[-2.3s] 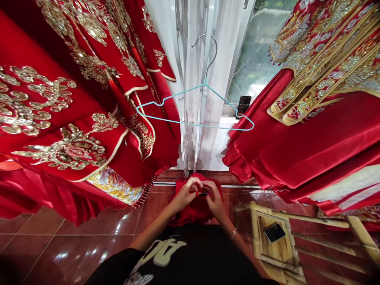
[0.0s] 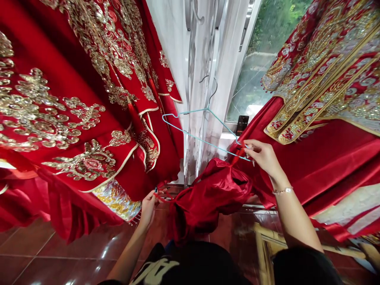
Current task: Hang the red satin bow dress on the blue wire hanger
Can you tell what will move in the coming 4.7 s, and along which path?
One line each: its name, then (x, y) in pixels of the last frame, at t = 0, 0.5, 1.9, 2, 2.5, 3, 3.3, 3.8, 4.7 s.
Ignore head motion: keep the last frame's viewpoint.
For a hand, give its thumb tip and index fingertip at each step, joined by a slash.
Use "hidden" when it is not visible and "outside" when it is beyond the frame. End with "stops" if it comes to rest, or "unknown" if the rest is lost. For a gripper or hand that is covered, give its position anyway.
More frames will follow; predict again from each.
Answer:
red satin bow dress: (205, 198) (191, 201) (187, 198) (187, 197) (190, 194) (195, 195) (196, 194) (196, 194) (200, 188)
left hand: (160, 191)/(161, 194) (157, 170)/(157, 170) (165, 123)/(166, 128) (166, 120)/(167, 125) (167, 150)/(165, 154) (169, 186)/(170, 194) (159, 190)/(165, 179) (147, 168)/(150, 170) (150, 147)/(143, 135)
right hand: (242, 149)/(240, 143) (245, 145)/(238, 142) (245, 145)/(238, 142) (244, 145)/(237, 142) (243, 150)/(243, 134) (230, 174)/(229, 173) (242, 166)/(240, 164) (243, 177)/(249, 163) (248, 127)/(257, 109)

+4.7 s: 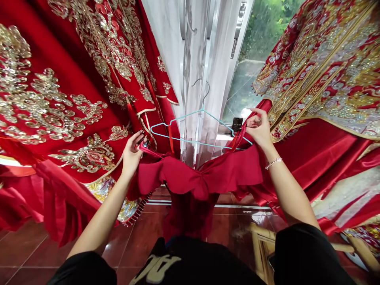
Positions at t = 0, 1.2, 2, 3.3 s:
red satin bow dress: (196, 184) (191, 180) (193, 177) (198, 174)
left hand: (148, 145)/(141, 134) (170, 124)/(166, 102) (155, 156)/(153, 158) unknown
right hand: (240, 126)/(248, 110) (244, 136)/(234, 132) (243, 150)/(239, 146) (241, 140)/(236, 136)

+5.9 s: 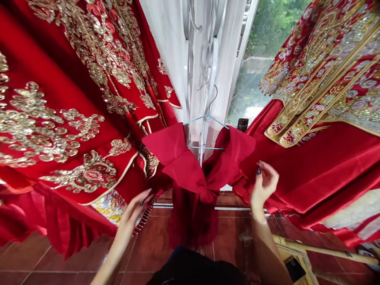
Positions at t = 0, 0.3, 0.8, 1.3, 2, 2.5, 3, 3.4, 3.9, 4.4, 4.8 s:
red satin bow dress: (197, 180) (197, 180) (199, 181) (198, 180) (197, 182) (199, 183) (201, 184) (200, 183) (199, 182) (199, 185) (199, 212)
right hand: (254, 174)/(259, 166) (226, 144)/(236, 124) (239, 145)/(238, 133) (240, 147)/(241, 136) (245, 145)/(242, 138) (252, 148)/(253, 145) (254, 146)/(248, 142) (254, 148)/(253, 146) (261, 159)/(259, 156) (262, 168)/(267, 165) (243, 198)/(251, 196)

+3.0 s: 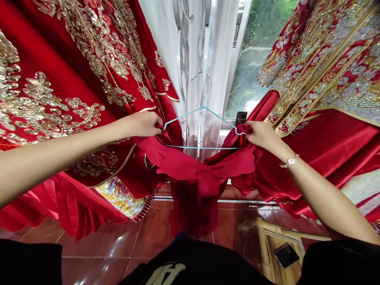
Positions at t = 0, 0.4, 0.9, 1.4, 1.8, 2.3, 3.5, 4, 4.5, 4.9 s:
red satin bow dress: (199, 174) (198, 173) (197, 173) (197, 176) (197, 200) (201, 211) (199, 215) (197, 219) stops
left hand: (160, 130)/(162, 130) (156, 122)/(157, 124) (160, 118)/(159, 117) (146, 127)/(149, 128) (151, 170)/(153, 168) (172, 181)/(173, 181) (171, 204)/(170, 193) (169, 212)/(166, 210) unknown
right hand: (248, 135)/(244, 132) (249, 137)/(248, 135) (255, 148)/(253, 146) (256, 156)/(261, 153) (238, 185)/(245, 183) (231, 195)/(241, 184) (228, 202)/(225, 193) (227, 205)/(223, 196) (226, 205)/(221, 197) (222, 204)/(216, 195)

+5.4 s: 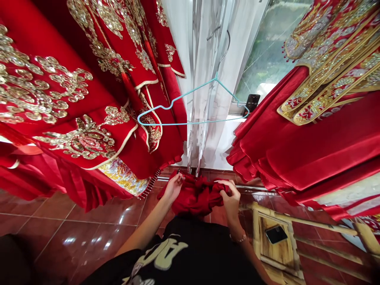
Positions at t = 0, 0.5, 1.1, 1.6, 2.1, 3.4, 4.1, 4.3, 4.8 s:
red satin bow dress: (195, 196) (191, 196) (201, 198) (191, 202) (192, 201) (215, 186) (197, 179) (195, 178) (196, 176)
blue wire hanger: (205, 103) (205, 103) (205, 103) (205, 103) (205, 103) (205, 103) (218, 106) stops
left hand: (183, 171)/(185, 177) (208, 190)/(202, 188) (200, 188)/(192, 191) (198, 191)/(190, 192) (197, 184)/(189, 186) (172, 171)/(179, 161) (145, 121)/(154, 113) (148, 108)/(158, 106) (151, 84)/(167, 101)
right hand: (222, 190)/(217, 183) (216, 190)/(211, 182) (228, 190)/(225, 179) (195, 200)/(193, 197) (194, 203)/(190, 202) (265, 141)/(266, 132) (268, 122)/(259, 118) (269, 121)/(261, 120) (268, 116)/(262, 117)

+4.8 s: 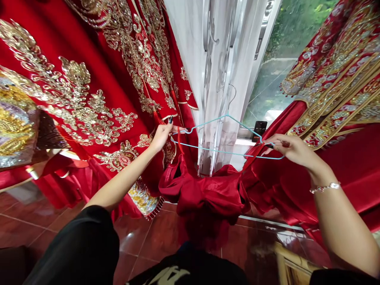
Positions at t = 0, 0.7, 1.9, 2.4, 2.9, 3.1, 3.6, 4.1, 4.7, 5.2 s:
red satin bow dress: (205, 196) (209, 191) (214, 190) (215, 187) (205, 185) (200, 182) (203, 179) (204, 176) (209, 182) (217, 181)
left hand: (174, 120)/(184, 130) (190, 193)/(189, 196) (160, 150)/(157, 149) (185, 130)/(182, 130) (183, 140)/(187, 133) (169, 152)/(174, 142) (166, 155)/(161, 158) (169, 130)/(165, 130) (198, 126)/(202, 116) (200, 124)/(213, 119)
right hand: (271, 144)/(265, 144) (266, 162)/(268, 153) (277, 164)/(305, 149) (257, 148)/(278, 117) (254, 156)/(252, 136) (267, 166)/(267, 151) (261, 146)/(262, 141) (261, 140)/(257, 138) (267, 148)/(260, 143) (281, 123)/(272, 111)

